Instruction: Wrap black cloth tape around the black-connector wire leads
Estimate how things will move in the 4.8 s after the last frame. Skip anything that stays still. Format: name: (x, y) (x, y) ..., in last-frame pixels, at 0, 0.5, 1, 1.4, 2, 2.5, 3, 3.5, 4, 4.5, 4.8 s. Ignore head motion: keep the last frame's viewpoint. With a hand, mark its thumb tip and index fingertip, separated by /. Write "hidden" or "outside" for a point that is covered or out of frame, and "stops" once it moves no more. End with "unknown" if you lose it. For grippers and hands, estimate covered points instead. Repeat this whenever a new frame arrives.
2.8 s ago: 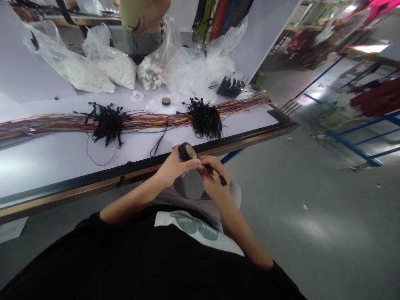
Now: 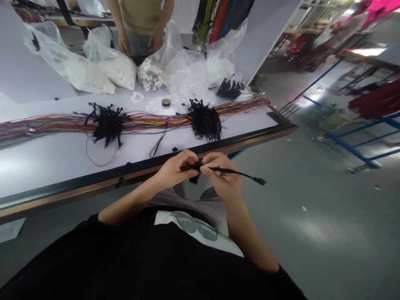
black cloth tape roll: (195, 175) (192, 151) (185, 163) (197, 174) (202, 166) (201, 169) (198, 169) (193, 175) (201, 168) (210, 162) (213, 175)
black-connector wire lead: (222, 170) (226, 173) (229, 166) (231, 172) (219, 150) (217, 153) (203, 153) (184, 156) (182, 155) (192, 161) (211, 169)
left hand: (196, 170)/(195, 166) (198, 159)/(195, 157) (193, 177)/(197, 163) (198, 175)/(196, 168) (197, 165)/(192, 167) (200, 170)/(194, 166) (190, 162)/(190, 166) (185, 180)/(192, 176) (189, 179)/(188, 182) (190, 185)/(189, 188) (198, 189)/(190, 194)
right hand: (202, 165)/(205, 172) (199, 163)/(199, 168) (204, 162)/(206, 169) (203, 165)/(205, 171) (194, 170)/(195, 156) (198, 169)/(191, 156) (194, 166)/(194, 153) (192, 177)/(188, 171) (194, 177)/(189, 171) (205, 171)/(199, 168) (203, 174)/(197, 173)

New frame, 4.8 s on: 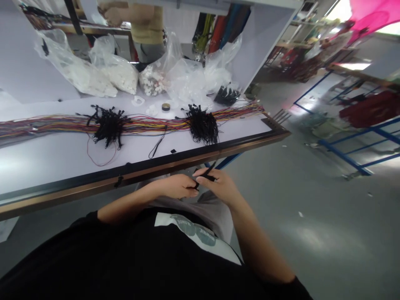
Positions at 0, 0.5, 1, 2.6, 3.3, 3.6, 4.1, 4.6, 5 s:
black cloth tape roll: (209, 177) (206, 170) (209, 175) hidden (207, 172) (210, 170) (206, 170) (200, 161) (193, 163)
black-connector wire lead: (208, 170) (202, 162) hidden hidden hidden hidden hidden hidden hidden
black-connector wire lead: (158, 142) (158, 142) (158, 142) (185, 153) (189, 163) (191, 161) (191, 165) (191, 160) (194, 176)
left hand: (195, 190)/(187, 195) (183, 170)/(176, 173) (150, 133)/(145, 136) (192, 159)/(192, 156) (196, 167)/(195, 168) (192, 162)/(194, 158) (195, 167)/(196, 166) (197, 165)/(194, 157) (204, 175)/(198, 172)
right hand: (200, 175)/(194, 174) (195, 165)/(193, 168) (200, 170)/(197, 173) unknown

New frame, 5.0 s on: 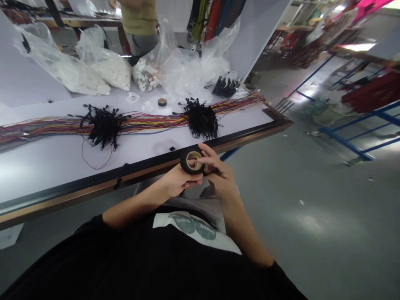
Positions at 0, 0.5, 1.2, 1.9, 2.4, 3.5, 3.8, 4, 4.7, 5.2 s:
black cloth tape roll: (193, 161) (201, 165) (185, 155) (193, 156) (183, 159) (180, 164) (190, 163) (189, 156) (194, 172) (189, 151)
black-connector wire lead: (194, 175) (193, 164) (198, 162) (199, 164) (203, 165) (207, 163) (204, 168) (205, 166) (213, 166) (214, 169)
left hand: (205, 172)/(199, 169) (196, 168)/(194, 167) (195, 155)/(191, 160) (194, 164)/(194, 166) (198, 174)/(193, 163) (195, 180)/(189, 163) (192, 168)/(188, 165) (189, 163)/(189, 166) (194, 197)/(191, 173) (195, 162)/(191, 154)
right hand: (201, 170)/(195, 163) (204, 162)/(201, 161) (201, 157)/(200, 162) (196, 162)/(197, 164) (200, 159)/(201, 165) (197, 159)/(198, 164) (196, 162)/(196, 169) stops

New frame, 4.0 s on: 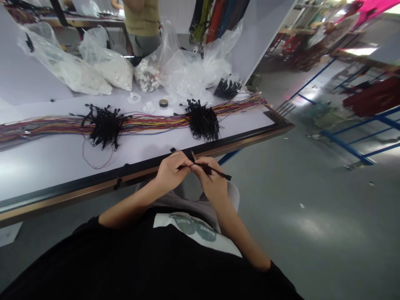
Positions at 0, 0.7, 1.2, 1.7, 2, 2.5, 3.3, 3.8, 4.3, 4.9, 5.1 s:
black cloth tape roll: (189, 157) (194, 173) (190, 152) (194, 182) (194, 157) (182, 158) (188, 153) (198, 177) (194, 158) stops
black-connector wire lead: (206, 167) (213, 168) (215, 171) (218, 163) (218, 167) (227, 166) (227, 171) (231, 173) (229, 171) (233, 170) (234, 168)
left hand: (189, 165)/(189, 168) (194, 199)/(191, 174) (195, 164)/(191, 156) (191, 198)/(193, 173) (192, 166)/(193, 167) (196, 174)/(192, 164) (200, 159)/(195, 162) (198, 169)/(194, 165) (191, 163)/(195, 165) (200, 159)/(192, 164) (202, 170)/(195, 164)
right hand: (195, 163)/(195, 166) (199, 163)/(200, 169) (196, 164)/(197, 170) (199, 162)/(202, 167) (198, 162)/(199, 166) (203, 160)/(203, 165) (201, 163)/(202, 168) (205, 163)/(207, 169) (196, 165)/(197, 163) (200, 165)/(202, 169) (202, 163)/(204, 169)

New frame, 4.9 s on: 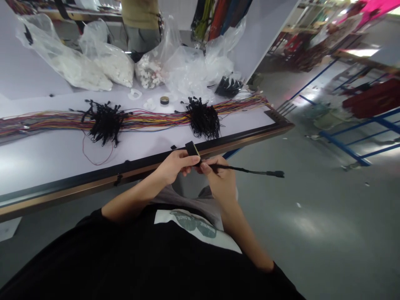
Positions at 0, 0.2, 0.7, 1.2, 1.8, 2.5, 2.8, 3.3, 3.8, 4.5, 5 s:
black cloth tape roll: (193, 152) (193, 155) (200, 172) (201, 172) (200, 169) (198, 187) (202, 183) (210, 176) (231, 140) (224, 128) (224, 118)
black-connector wire lead: (234, 168) (236, 166) (231, 171) (201, 152) (191, 158) (196, 171) (202, 173) (204, 165) (106, 109) hidden hidden
left hand: (201, 157)/(193, 161) (204, 167)/(196, 161) (198, 169)/(198, 169) (193, 163)/(192, 168) (190, 181)/(192, 182) (189, 194)/(188, 197) (192, 195)/(189, 197) (192, 187)/(187, 192) (118, 135)/(113, 144) (114, 129)/(108, 132) (141, 130)/(140, 133)
right hand: (201, 162)/(203, 167) (204, 160)/(205, 167) (199, 164)/(201, 168) (196, 170)/(194, 166) (196, 177)/(193, 177) (197, 191)/(195, 193) (210, 182)/(206, 184) (198, 172)/(197, 179) (224, 136)/(221, 137) (221, 126)/(223, 125) (219, 108)/(218, 111)

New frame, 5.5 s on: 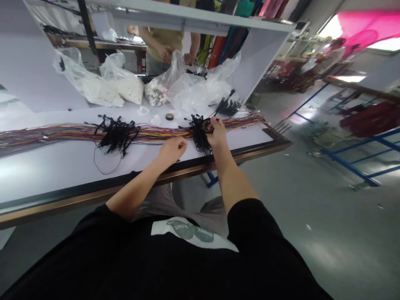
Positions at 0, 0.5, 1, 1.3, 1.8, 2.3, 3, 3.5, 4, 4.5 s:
black cloth tape roll: (208, 127) (213, 122) (212, 128) (202, 152) (210, 163) (211, 169) (214, 170) (215, 172) (212, 154) (208, 171)
black-connector wire lead: (218, 111) (221, 102) (214, 107) (201, 138) (198, 158) (198, 166) (202, 162) (200, 166) (195, 177) (207, 166)
black-connector wire lead: hidden (196, 149) (185, 135) (171, 146) stops
left hand: (184, 145)/(186, 146) (198, 144)/(201, 145) (182, 138)/(182, 138) (204, 129)/(204, 127) (200, 157)/(202, 157) (203, 166)/(202, 168) (199, 161)/(202, 160) (204, 167)/(205, 166) (214, 169)/(206, 166) (210, 173)/(206, 172)
right hand: (211, 112)/(213, 121) (213, 111)/(214, 114) (208, 118)/(209, 121) (196, 146)/(199, 148) (214, 166)/(215, 154) (207, 172)/(205, 159) (209, 165)/(203, 167) (206, 164)/(201, 169) (212, 164)/(200, 152) (214, 161)/(210, 162)

